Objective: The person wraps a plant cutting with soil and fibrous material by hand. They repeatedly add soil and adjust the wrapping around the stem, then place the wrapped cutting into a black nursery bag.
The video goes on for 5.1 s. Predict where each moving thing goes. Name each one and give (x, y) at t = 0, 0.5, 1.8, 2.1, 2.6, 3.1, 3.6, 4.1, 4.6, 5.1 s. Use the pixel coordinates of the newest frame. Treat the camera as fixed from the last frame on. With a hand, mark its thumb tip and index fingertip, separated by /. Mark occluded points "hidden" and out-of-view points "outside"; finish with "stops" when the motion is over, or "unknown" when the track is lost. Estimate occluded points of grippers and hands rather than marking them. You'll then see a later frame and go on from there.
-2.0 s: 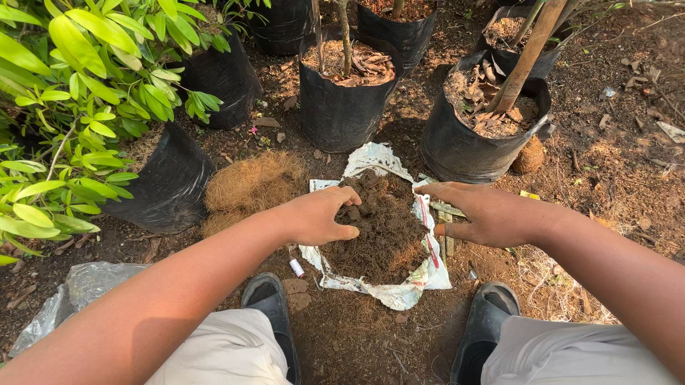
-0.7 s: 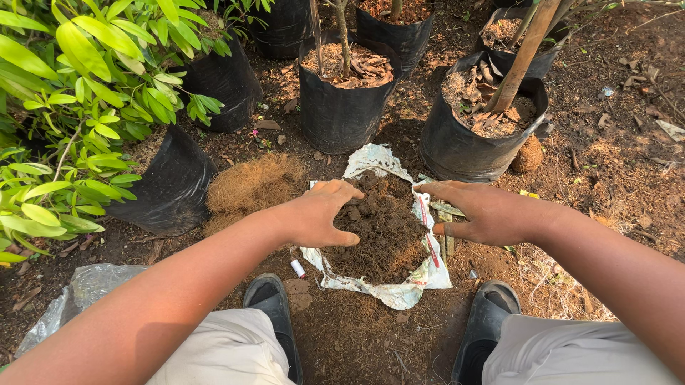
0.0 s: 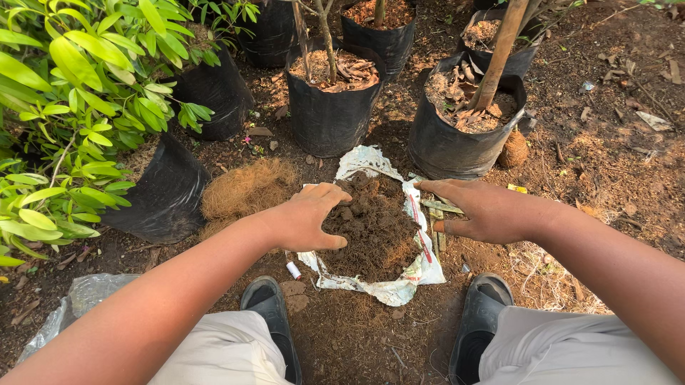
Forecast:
long green snake plant leaf cutting: hidden hidden (480, 235) (481, 242) (470, 215) (451, 216) (408, 201) (386, 187) (404, 183) (384, 173)
dark clump of moist soil: hidden hidden (312, 223) (312, 223) (312, 223) (312, 223) (310, 227) (323, 211) (337, 193) (359, 197)
left hand: (341, 245)/(347, 197) (345, 259)/(355, 199) (420, 247)/(420, 226) (432, 250)/(431, 233) (401, 227)/(404, 219) (344, 235)/(343, 232) (320, 240)/(325, 238) (312, 230)/(316, 221) (332, 195)/(332, 185) (363, 204)/(362, 194)
right hand: (439, 231)/(417, 180) (451, 236)/(425, 180) (455, 237)/(457, 227) (453, 236)/(455, 235) (458, 226)/(469, 231) (431, 234)/(432, 235) (386, 223)/(391, 222) (366, 208)/(369, 208) (382, 203)/(386, 203) (372, 206)/(377, 206)

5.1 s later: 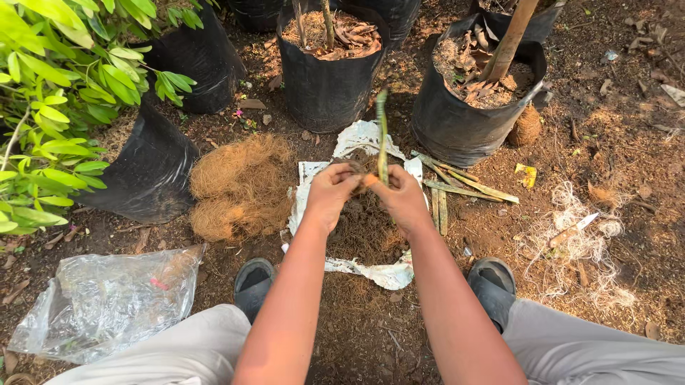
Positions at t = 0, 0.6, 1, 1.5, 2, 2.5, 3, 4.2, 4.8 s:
long green snake plant leaf cutting: (382, 144) (383, 136) (398, 143) (392, 139) (426, 136) (428, 136) (430, 140) (418, 150) (419, 156)
dark clump of moist soil: (355, 171) (347, 177) (334, 175) (326, 172) (352, 169) (353, 172) (352, 171) (345, 175) (347, 180)
left hand: (359, 178)/(358, 167) (362, 183)/(358, 175) (342, 175)/(339, 167) (331, 169)/(327, 156) (356, 175)/(359, 159) (363, 177)/(369, 162) (369, 186)/(371, 162) (338, 169)/(345, 169) (338, 161)/(349, 181)
right hand: (369, 181)/(374, 180) (373, 183)/(371, 180) (379, 177)/(381, 176) (383, 173)/(387, 178) (399, 147)/(392, 147) (390, 150)/(387, 148) (392, 150)/(391, 150) (359, 172)/(363, 164) (361, 169)/(363, 164)

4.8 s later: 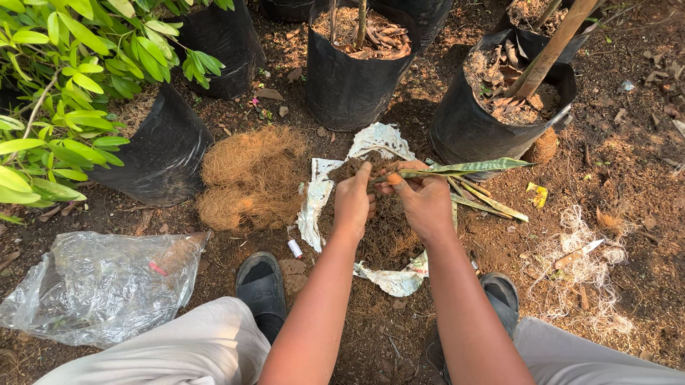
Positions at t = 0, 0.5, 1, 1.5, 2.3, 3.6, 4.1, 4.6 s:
left hand: (365, 164)/(373, 185) (363, 162)/(371, 180) (367, 173)/(373, 199) (369, 177)/(371, 194) (369, 169)/(383, 193) (381, 185)/(374, 199) (382, 170)/(384, 190) (360, 165)/(374, 190)
right hand: (391, 176)/(393, 170) (390, 178)/(393, 174) (397, 182)/(399, 174) (387, 187)/(388, 183) (390, 173)/(391, 178) (403, 179)/(404, 174) (406, 177)/(408, 172) (390, 178)/(396, 177)

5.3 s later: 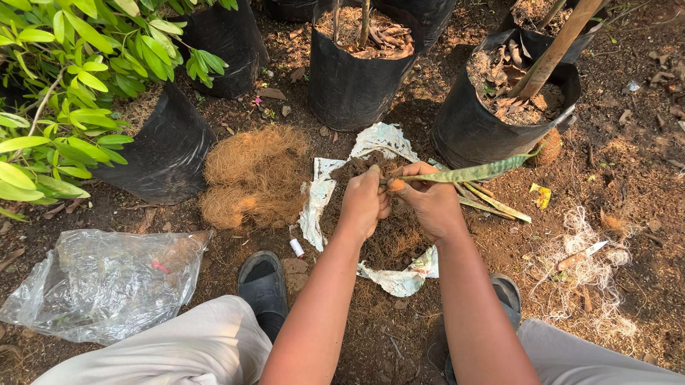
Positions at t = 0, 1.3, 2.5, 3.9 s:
long green snake plant leaf cutting: (458, 175) (452, 158) (488, 163) (459, 150)
dark clump of moist soil: hidden hidden (418, 180) (410, 199)
dark clump of fibrous soil: hidden hidden (398, 197) (372, 186)
left hand: (374, 165)/(381, 185) (372, 169)/(388, 190) (401, 215)/(403, 201) (373, 178)/(382, 182)
right hand: (393, 183)/(398, 178) (397, 188)/(402, 180) (434, 177)/(438, 173) (428, 171)/(421, 173)

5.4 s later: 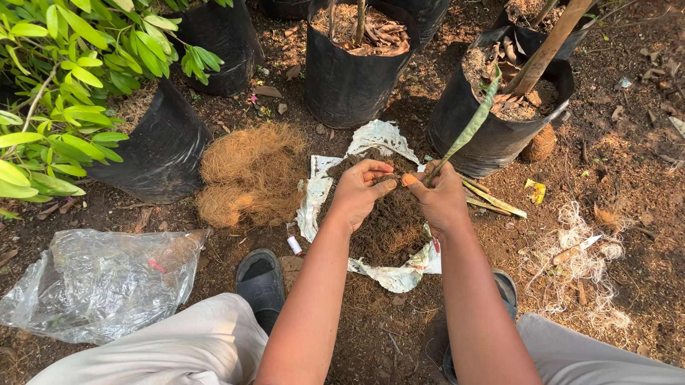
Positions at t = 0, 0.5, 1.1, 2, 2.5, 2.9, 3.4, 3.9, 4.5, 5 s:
long green snake plant leaf cutting: (462, 139) (470, 130) (468, 128) (454, 139) (480, 158) (477, 167) (469, 147) (470, 167) (452, 163) (460, 163)
dark clump of moist soil: (421, 182) (420, 177) (417, 179) (394, 174) (391, 174) (388, 174) (385, 174) (384, 175) (380, 182) (377, 188)
dark clump of fibrous soil: (380, 176) (367, 169) (377, 165) (379, 175) hidden hidden hidden hidden hidden hidden
left hand: (396, 183)/(392, 168) (376, 164)/(368, 160) (376, 165)/(379, 158) (380, 162)/(384, 164) (405, 181)/(404, 158) (399, 187)/(404, 160) (391, 175)/(388, 162) (390, 177)/(386, 167) (361, 166)/(372, 183) (360, 157)/(389, 179)
right hand: (406, 178)/(422, 172) (397, 173)/(417, 169) (416, 170)/(416, 166) (393, 180)/(396, 169) (406, 172)/(412, 168) (403, 174)/(406, 172) (395, 180)/(401, 159) (405, 168)/(403, 165) (382, 178)/(384, 174) (396, 179)/(396, 173)

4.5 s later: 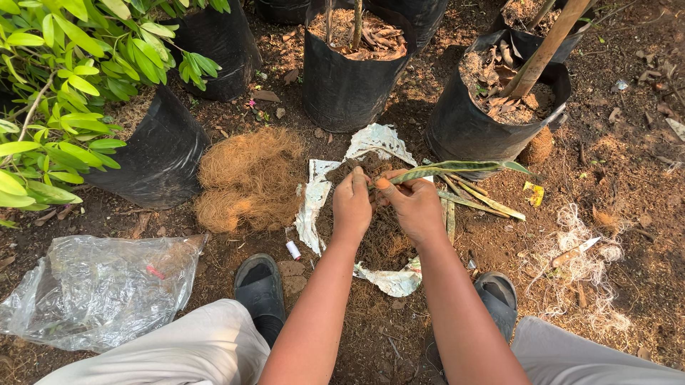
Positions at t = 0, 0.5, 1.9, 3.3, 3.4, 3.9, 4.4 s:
long green snake plant leaf cutting: (449, 167) (458, 168) (446, 166) (430, 146) (442, 161) (434, 127) (339, 144)
dark clump of moist soil: (379, 186) (375, 192) (370, 187) hidden hidden (398, 198) (407, 186)
left hand: (359, 170)/(371, 187) (358, 162)/(387, 183) (360, 172)/(366, 175) (371, 169)/(389, 176) (374, 170)/(388, 177) (375, 170)/(380, 167) (374, 159)/(376, 151)
right hand: (380, 182)/(383, 178) (394, 183)/(394, 178) (381, 184)/(387, 171) (371, 185)/(369, 166) (373, 182)/(365, 174) (393, 178)/(385, 187) (425, 165)/(403, 178)

